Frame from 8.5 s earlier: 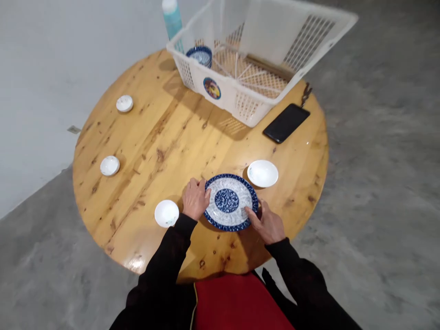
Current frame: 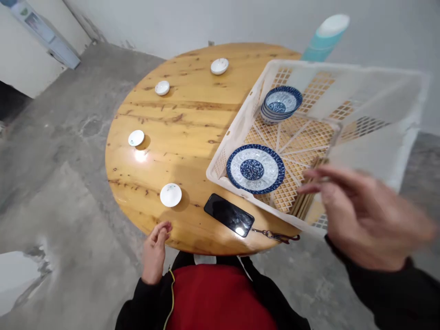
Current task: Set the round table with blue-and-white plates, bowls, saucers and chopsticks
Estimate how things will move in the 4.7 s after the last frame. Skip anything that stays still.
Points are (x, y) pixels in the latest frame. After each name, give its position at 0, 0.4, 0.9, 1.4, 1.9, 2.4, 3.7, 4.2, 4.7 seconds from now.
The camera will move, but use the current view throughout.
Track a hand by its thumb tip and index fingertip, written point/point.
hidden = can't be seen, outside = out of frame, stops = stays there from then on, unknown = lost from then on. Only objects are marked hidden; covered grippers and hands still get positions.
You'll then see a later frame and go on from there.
left hand: (166, 227)/(169, 225) (150, 251)/(159, 247) (80, 280)/(96, 271) (59, 257)/(76, 252) (54, 229)/(70, 228) (49, 200)/(64, 199) (84, 102)/(94, 109) (105, 86)/(110, 91) (124, 73)/(127, 79)
right hand: (317, 186)/(308, 169) (198, 271)/(200, 262) (104, 276)/(114, 270) (96, 235)/(97, 235) (85, 220)/(85, 220) (68, 204)/(69, 204) (95, 109)/(96, 110) (104, 97)/(106, 97) (123, 80)/(127, 83)

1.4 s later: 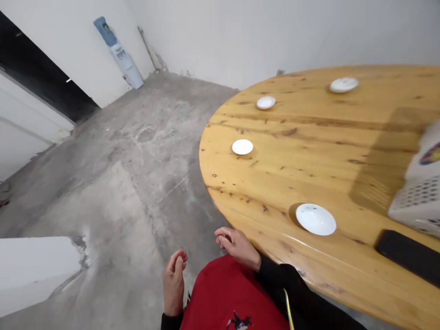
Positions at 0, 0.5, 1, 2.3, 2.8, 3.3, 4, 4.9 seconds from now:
left hand: (183, 255)/(185, 254) (162, 220)/(166, 222) (149, 187)/(155, 190) (180, 101)/(183, 110) (201, 89)/(203, 94) (224, 78)/(223, 84) (300, 63)/(295, 65) unknown
right hand: (219, 238)/(213, 239) (187, 216)/(183, 217) (164, 195)/(162, 195) (188, 109)/(187, 110) (199, 98)/(198, 100) (222, 84)/(222, 87) (245, 76)/(243, 86) (254, 75)/(251, 84)

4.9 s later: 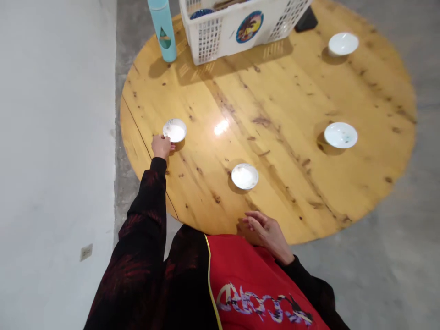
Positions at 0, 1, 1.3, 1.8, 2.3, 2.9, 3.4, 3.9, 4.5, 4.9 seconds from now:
small white saucer: hidden (244, 176) (242, 176) (241, 191) (241, 221) (338, 270) (402, 268) (406, 184) (347, 132) (332, 133)
right hand: (247, 216)/(245, 215) (257, 179)/(259, 170) (253, 178)/(255, 172) (256, 192)/(251, 191) (255, 227)/(253, 223) (370, 285)/(361, 276) outside/(423, 272) outside/(428, 181) (382, 124)/(366, 130) (357, 125)/(341, 127)

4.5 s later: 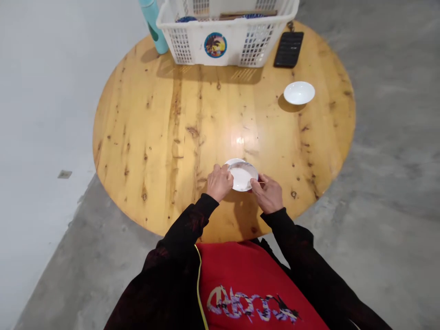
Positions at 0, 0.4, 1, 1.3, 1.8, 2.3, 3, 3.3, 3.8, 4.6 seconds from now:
small white saucer: (242, 177) (240, 172) (235, 172) (234, 172) (245, 204) (345, 219) outside (439, 157) (392, 116) (307, 86)
left hand: (227, 174)/(229, 170) (226, 172)/(225, 167) (225, 170)/(221, 169) (225, 170)/(224, 171) (236, 198)/(235, 198) (330, 211)/(325, 207) (431, 194)/(410, 192) (424, 153)/(408, 158) (378, 114)/(377, 125) (302, 90)/(295, 94)
right hand: (252, 180)/(249, 181) (250, 174)/(246, 171) (244, 171)/(245, 167) (241, 171)/(240, 173) (254, 202)/(253, 200) (369, 220)/(351, 213) outside/(438, 197) outside/(428, 156) (401, 110)/(380, 117) (313, 80)/(298, 83)

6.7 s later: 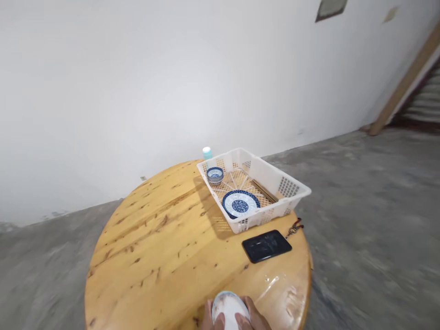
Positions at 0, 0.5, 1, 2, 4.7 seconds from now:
small white saucer: hidden outside outside (403, 254) (240, 170)

